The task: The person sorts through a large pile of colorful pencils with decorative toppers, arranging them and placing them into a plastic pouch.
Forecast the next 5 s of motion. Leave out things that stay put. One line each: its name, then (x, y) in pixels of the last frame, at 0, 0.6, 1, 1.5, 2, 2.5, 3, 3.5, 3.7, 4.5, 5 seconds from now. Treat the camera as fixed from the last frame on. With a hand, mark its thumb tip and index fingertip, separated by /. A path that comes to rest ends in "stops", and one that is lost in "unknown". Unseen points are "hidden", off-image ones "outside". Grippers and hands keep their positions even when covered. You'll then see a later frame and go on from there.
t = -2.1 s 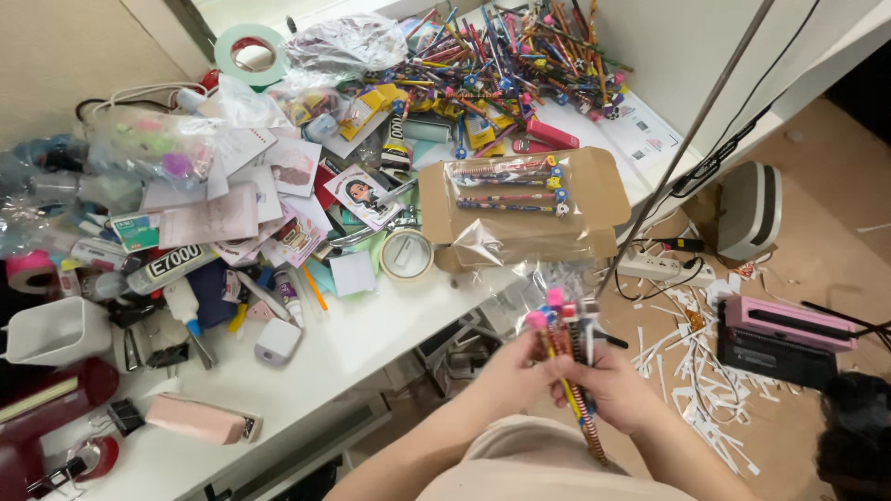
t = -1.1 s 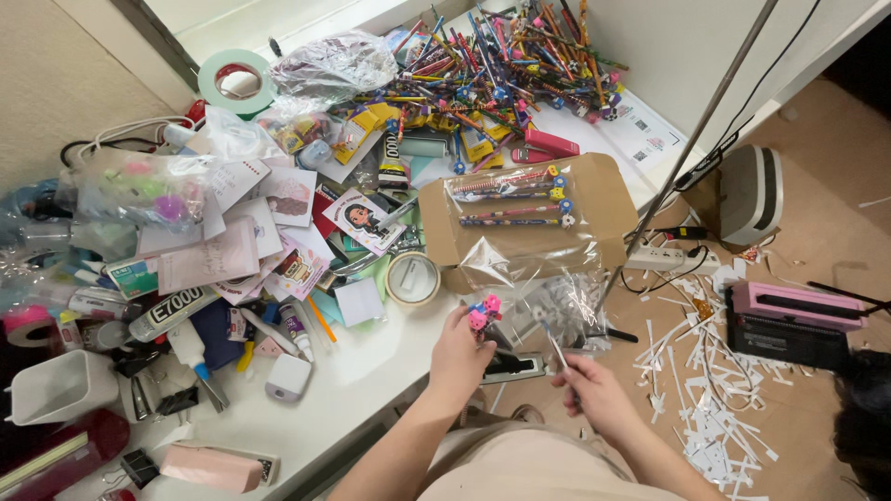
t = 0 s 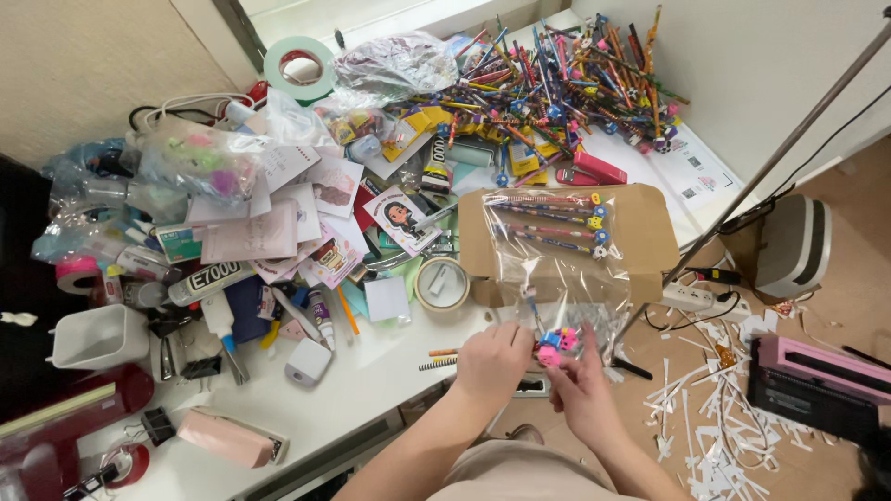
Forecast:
clear plastic pouch: (554, 264) (557, 253) (557, 246) (546, 244) (539, 252) (524, 250) (527, 250) (525, 246) stops
bunch of colorful pencils with toppers: (508, 352) (521, 335) (520, 334) (520, 341) (513, 354) (500, 354) (492, 351) (493, 351) (494, 348) (505, 349) (503, 349)
blue pencil with white topper: (537, 320) (538, 280) (534, 265) (528, 247) (524, 231) (511, 215) (513, 223) (509, 223) (507, 222) (517, 221) (511, 213)
black-and-white striped pencil: (490, 356) (502, 336) (502, 333) (503, 337) (497, 350) (484, 349) (479, 348) (479, 347) (480, 343) (491, 344) (488, 344)
left hand: (509, 335)/(517, 350) (535, 333)/(543, 328) (544, 341)/(537, 334) (541, 349)/(540, 341) (545, 372)/(532, 362) (521, 365)/(511, 358) (519, 363)/(510, 356) (512, 360)/(509, 356) (516, 358)/(510, 355) (530, 361)/(520, 355) (527, 362)/(516, 352)
right hand: (551, 368)/(582, 320) (536, 281)/(542, 284) (566, 256)/(562, 245) (563, 250)/(556, 219) (554, 232)/(548, 224) (528, 226)/(538, 205) (537, 240)/(528, 235) (516, 223)/(506, 209) (510, 223)/(509, 215) (521, 226)/(521, 217) (514, 209)/(526, 197)

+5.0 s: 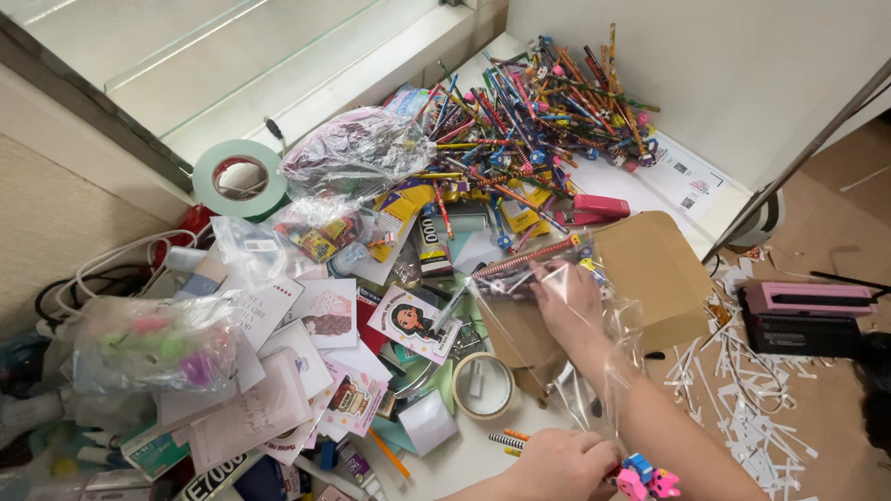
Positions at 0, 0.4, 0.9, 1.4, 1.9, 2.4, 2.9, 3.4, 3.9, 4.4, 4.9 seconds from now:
clear plastic pouch: (562, 323) (566, 322) (569, 329) (569, 328) (553, 318) (560, 302) (560, 301) (567, 309) stops
bunch of colorful pencils with toppers: (588, 462) (590, 460) (566, 448) (579, 470) (475, 368) (467, 317) (475, 317) (474, 322) (494, 345) (484, 340) (495, 333)
blue pencil with white topper: (532, 288) (537, 288) (545, 309) (543, 312) (556, 325) (570, 339) (587, 355) (844, 377) (660, 219) (649, 197) (653, 204)
black-and-white striped pencil: (568, 459) (571, 457) hidden hidden hidden hidden hidden (477, 329) (490, 364) (482, 358) (503, 341)
left hand: (622, 473)/(604, 463) (627, 477)/(607, 462) (593, 461)/(579, 451) (608, 491)/(597, 473) (501, 333)/(498, 327) (489, 294)/(474, 292) (484, 291)/(470, 288) (485, 289)/(475, 291) (498, 307)/(507, 301) (486, 305)/(493, 302) (503, 299)/(510, 285)
right hand: (535, 284)/(543, 266) (537, 303)/(546, 279) (573, 400)/(559, 361) (556, 360)/(548, 332) (523, 327)/(511, 296) (533, 300)/(521, 286) (587, 362)/(567, 335) (857, 372)/(828, 368) (653, 215)/(641, 215) (645, 192)/(645, 206) (642, 196)/(662, 213)

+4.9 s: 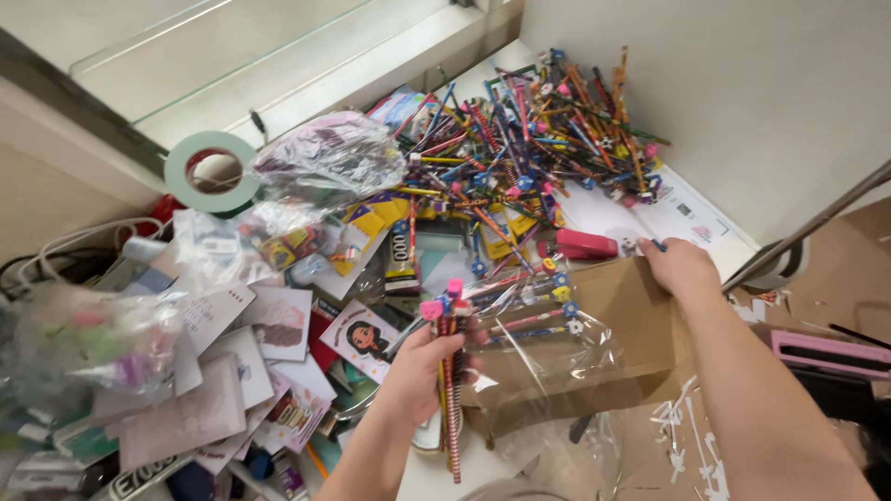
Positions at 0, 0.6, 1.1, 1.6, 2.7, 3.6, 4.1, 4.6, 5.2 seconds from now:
clear plastic pouch: (540, 351) (540, 351) (540, 351) (540, 351) (540, 369) (538, 390) (544, 403) (527, 402) (524, 379)
bunch of colorful pencils with toppers: (448, 373) (455, 372) (493, 379) (596, 489) outside outside outside outside outside
blue pencil with white topper: (651, 246) (674, 228) (654, 244) stops
black-and-white striped pencil: (455, 383) (470, 382) (514, 393) outside (545, 392) (524, 415) (513, 399) (501, 381) (531, 338)
orange pencil with pink topper: (451, 355) (455, 356) (494, 360) (605, 465) outside outside outside outside outside
left hand: (462, 338)/(473, 323) (465, 349)/(472, 316) (511, 357)/(518, 327) (632, 469)/(648, 445) outside/(586, 500) outside outside outside outside
right hand: (640, 237)/(661, 256) (629, 243)/(614, 230) (658, 329)/(637, 316) (620, 500)/(607, 465) (561, 406)/(557, 402) (550, 403)/(545, 393) (522, 339)/(519, 334) (504, 373)/(522, 394) (522, 383)/(530, 356)

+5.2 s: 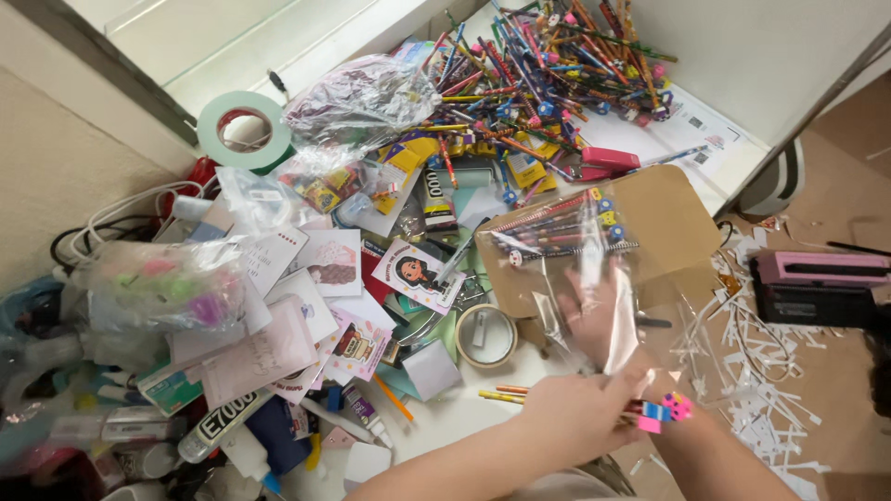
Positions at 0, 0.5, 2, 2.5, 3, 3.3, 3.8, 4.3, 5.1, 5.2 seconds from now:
clear plastic pouch: (574, 281) (590, 283) (599, 277) (595, 269) (591, 273) (591, 273) (580, 282) (577, 283) (584, 271) (587, 273)
bunch of colorful pencils with toppers: (592, 405) (486, 257) (493, 278) (495, 267) (627, 401) (691, 413) (589, 439) (585, 420) (593, 401) (589, 400)
orange pencil with pink topper: (596, 398) hidden hidden hidden (653, 384) (733, 399) (847, 456) (639, 370) (608, 292) (611, 290)
left hand: (632, 426)/(628, 381) (505, 245)/(503, 242) (525, 271)/(521, 244) (526, 260)/(522, 247) (673, 382)/(680, 393) (713, 414)/(712, 416) (598, 415)/(612, 427) (597, 392)/(610, 407) (625, 383)/(632, 371) (624, 387)/(628, 387)
right hand: (566, 296)/(570, 271) (569, 276)/(564, 249) (599, 279)/(596, 266) (599, 387)/(588, 361) (688, 397)/(674, 375) (720, 404)/(721, 385) (874, 480)/outside (653, 413)/(646, 391) (604, 336)/(590, 312) (608, 325)/(601, 305)

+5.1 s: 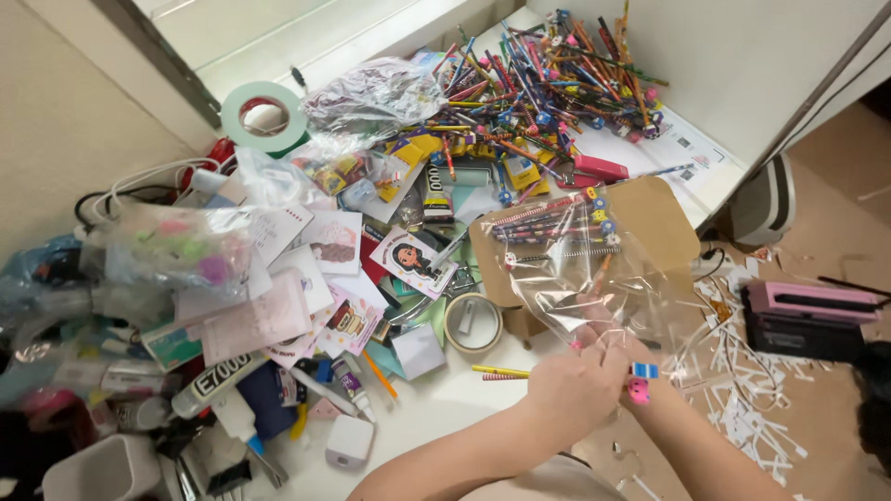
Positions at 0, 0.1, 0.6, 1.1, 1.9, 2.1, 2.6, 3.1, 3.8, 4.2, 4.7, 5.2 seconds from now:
clear plastic pouch: (574, 271) (577, 273) (573, 274) (567, 280) (563, 284) (559, 284) (557, 288) (568, 298) (558, 284) (539, 273) stops
bunch of colorful pencils with toppers: (571, 379) (568, 379) (557, 382) (566, 385) (568, 390) (571, 388) (547, 387) (482, 298) (472, 285) (506, 292) (660, 422) (659, 447)
orange pencil with pink topper: (594, 289) (597, 286) (590, 294) (568, 259) (543, 235) (542, 226) (535, 236) (523, 237) (527, 225) (538, 227) stops
left hand: (602, 364)/(608, 353) (601, 368)/(604, 368) (585, 380)/(590, 377) (594, 390)/(595, 390) (629, 405)/(594, 397) (632, 406)/(597, 396) (599, 399)/(578, 389) (518, 293)/(522, 268) (503, 279)/(523, 256) (543, 287)/(559, 284) (669, 451)/(671, 382) (558, 359)/(601, 338)
right hand: (588, 330)/(577, 307) (592, 319)/(587, 302) (585, 341)/(578, 321) (563, 261)/(557, 248) (530, 240)/(531, 237) (532, 235)/(533, 230) (531, 274)/(538, 240) (546, 286)/(557, 277) (560, 364)/(573, 312) (594, 421)/(576, 407) (660, 433)/(635, 416) (668, 465)/(635, 429)

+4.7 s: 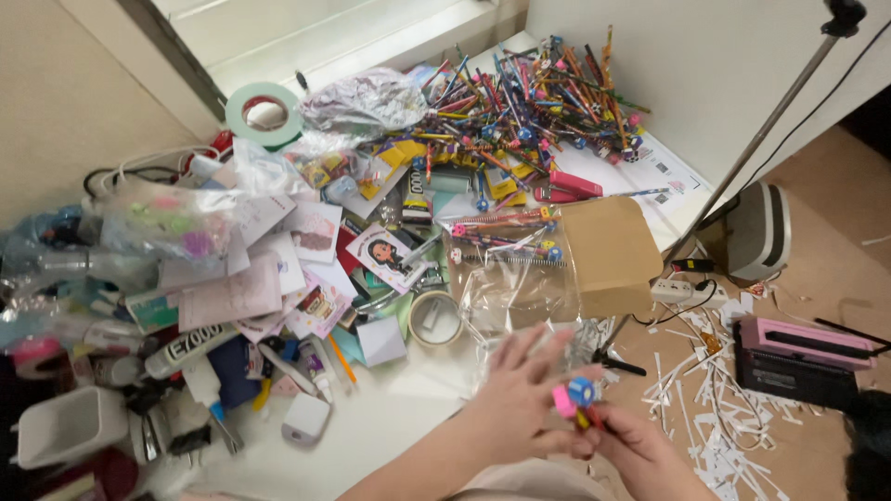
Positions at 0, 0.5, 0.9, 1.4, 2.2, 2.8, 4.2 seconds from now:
clear plastic pouch: (515, 285) (515, 285) (515, 285) (515, 285) (540, 280) (553, 293) (577, 325)
bunch of colorful pencils with toppers: (590, 420) (592, 448) (615, 408) (594, 408) (588, 369) (575, 336) (547, 267)
left hand: (580, 439)/(592, 376) (500, 352)/(538, 334) (527, 381)/(570, 365) (523, 364)/(542, 349) (551, 359)/(569, 335) (563, 383)/(574, 372) (502, 280)/(506, 247)
right hand: (589, 430)/(569, 413) (598, 464)/(572, 429) (604, 403)/(587, 374) (583, 408)/(564, 371) (592, 387)/(585, 352) (565, 286)/(563, 316) (543, 274)/(531, 266)

